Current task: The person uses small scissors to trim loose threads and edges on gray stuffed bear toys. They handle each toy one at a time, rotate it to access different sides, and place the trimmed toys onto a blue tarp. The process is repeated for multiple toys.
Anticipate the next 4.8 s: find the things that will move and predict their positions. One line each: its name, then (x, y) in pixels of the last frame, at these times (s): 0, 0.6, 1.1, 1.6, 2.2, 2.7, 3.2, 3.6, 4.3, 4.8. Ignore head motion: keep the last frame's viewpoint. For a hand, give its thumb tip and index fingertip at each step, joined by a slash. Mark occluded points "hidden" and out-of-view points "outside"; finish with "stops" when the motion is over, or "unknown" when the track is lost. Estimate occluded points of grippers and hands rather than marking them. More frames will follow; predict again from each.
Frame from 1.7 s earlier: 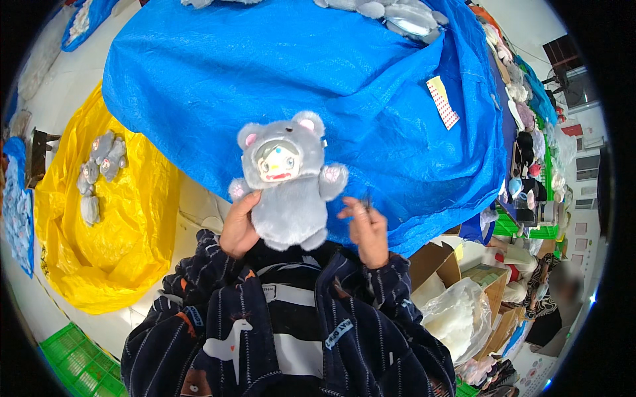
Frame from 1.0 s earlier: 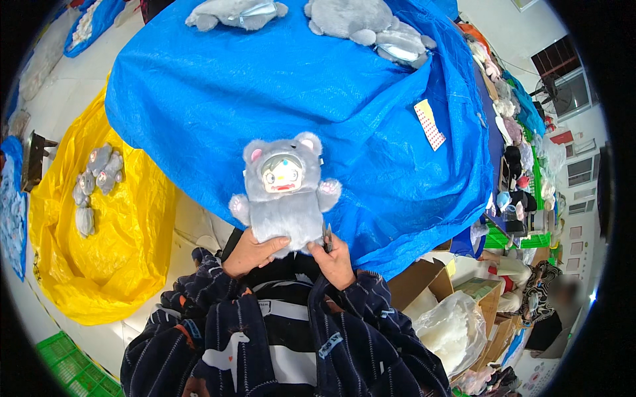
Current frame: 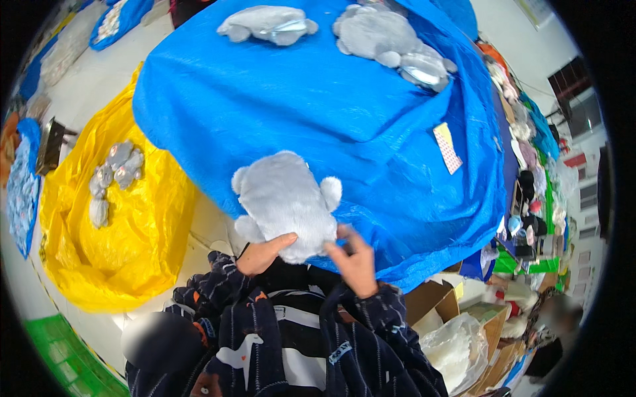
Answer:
gray plush bear toy: (286, 205) (81, 200) (107, 234) stops
gray plush bear toy: (426, 67) (426, 67) (431, 68) (439, 66) (314, 235) (311, 212) (308, 214) (303, 212) (313, 213) (306, 227)
small thread scissors: (347, 244) hidden hidden hidden hidden hidden (372, 210) (351, 217) hidden hidden
left hand: (285, 231)/(288, 220) (199, 182)/(204, 175) (249, 197)/(257, 196) (254, 201)/(263, 200) (289, 260)/(303, 211) (280, 226)/(288, 217) (271, 227)/(277, 220) (273, 226)/(277, 219) (288, 236)/(297, 241) (301, 246)/(311, 246)
right hand: (330, 246)/(335, 235) (427, 96)/(427, 90) (433, 76)/(433, 56) (447, 65)/(452, 55) (357, 221)/(357, 207) (386, 211)/(387, 193) (353, 209)/(356, 199) (337, 219)/(341, 205) (333, 235)/(338, 219) (321, 246)/(326, 234)

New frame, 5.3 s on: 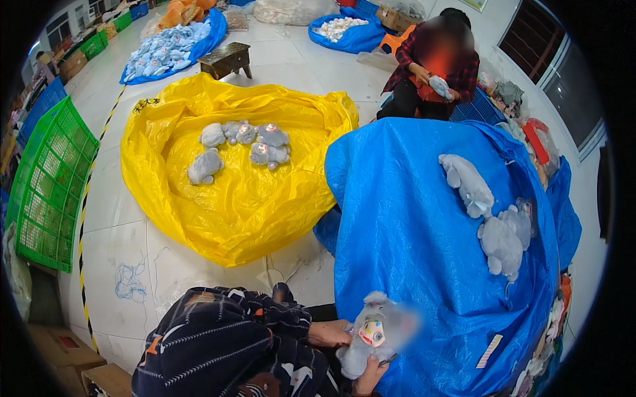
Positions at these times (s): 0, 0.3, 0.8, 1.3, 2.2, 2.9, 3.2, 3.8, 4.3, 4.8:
gray plush bear toy: (376, 335) (392, 334) (385, 332) (374, 325) (366, 312) (369, 324) (376, 324) (380, 327) (362, 319) (360, 315)
small thread scissors: hidden (405, 362) (400, 361) (392, 359) (376, 355) (377, 355) (388, 356) (378, 359) (387, 351) (396, 356)
left hand: (360, 344)/(366, 344) (355, 336)/(363, 336) (356, 339)/(365, 332) (348, 338)/(359, 326) (348, 321)/(354, 314) (365, 313)/(372, 322) (353, 341)/(361, 328) (350, 343)/(362, 330) (328, 324)/(333, 317) (309, 317)/(318, 318)
right hand: (370, 353)/(371, 350) (388, 356)/(394, 348) (384, 354)/(390, 348) (378, 349)/(391, 340) (368, 349)/(363, 348) (362, 350)/(361, 354) (374, 351)/(372, 350) (368, 356)/(373, 349) (387, 346)/(388, 338) (392, 351)/(390, 344)

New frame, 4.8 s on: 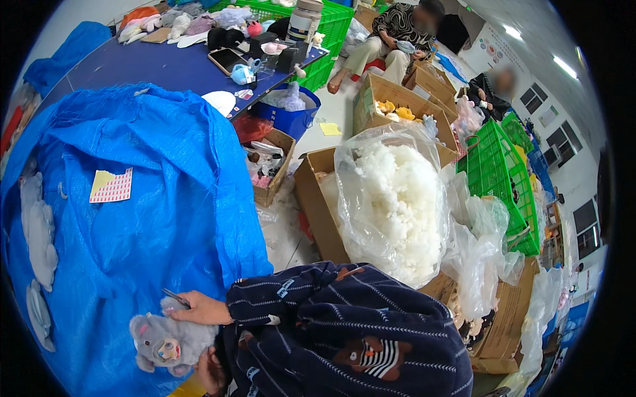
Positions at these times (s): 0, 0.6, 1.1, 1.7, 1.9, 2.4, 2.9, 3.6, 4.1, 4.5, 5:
gray plush bear toy: (174, 343) (177, 329) (181, 316) (181, 315) stops
small thread scissors: (177, 298) (185, 287) (190, 279) (191, 279) (191, 279) stops
left hand: (215, 360)/(212, 348) (197, 342)/(216, 338) (191, 333)/(213, 339) (192, 334)/(214, 332) (197, 336)/(216, 336) (195, 336)/(213, 330) unknown
right hand: (172, 317)/(170, 313) (177, 302)/(178, 303) (182, 290)/(183, 294) (182, 288)/(182, 291) (182, 288)/(182, 290) (182, 288)/(183, 291) (183, 288)/(183, 290) (183, 287)/(183, 289) (182, 286)/(184, 289) (182, 286)/(182, 288) (186, 290)/(183, 287)

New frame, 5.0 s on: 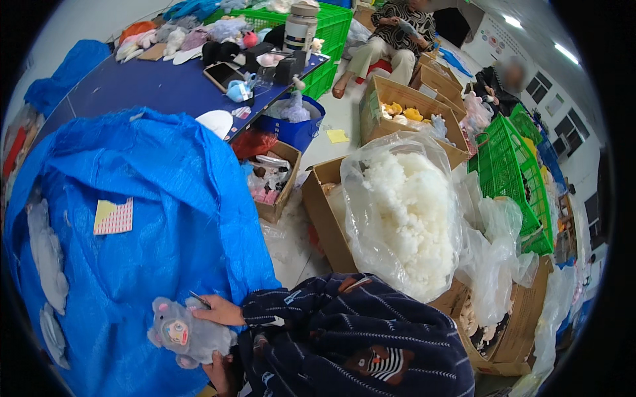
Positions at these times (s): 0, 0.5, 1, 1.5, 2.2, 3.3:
gray plush bear toy: (191, 332) (194, 343) (199, 344) (200, 343) (203, 342) (197, 341)
small thread scissors: (200, 300) (196, 305) (206, 311) (206, 320) (203, 320) hidden
left hand: (216, 354)/(223, 355) (220, 368)/(216, 364) (201, 333)/(204, 333) (207, 329)/(209, 336) (212, 328)/(213, 335) (217, 339)/(218, 346)
right hand: (192, 314)/(189, 310) (193, 324)/(194, 322) (208, 328)/(210, 324) (213, 323)/(202, 312) (212, 320)/(197, 312) (205, 345)/(194, 330)

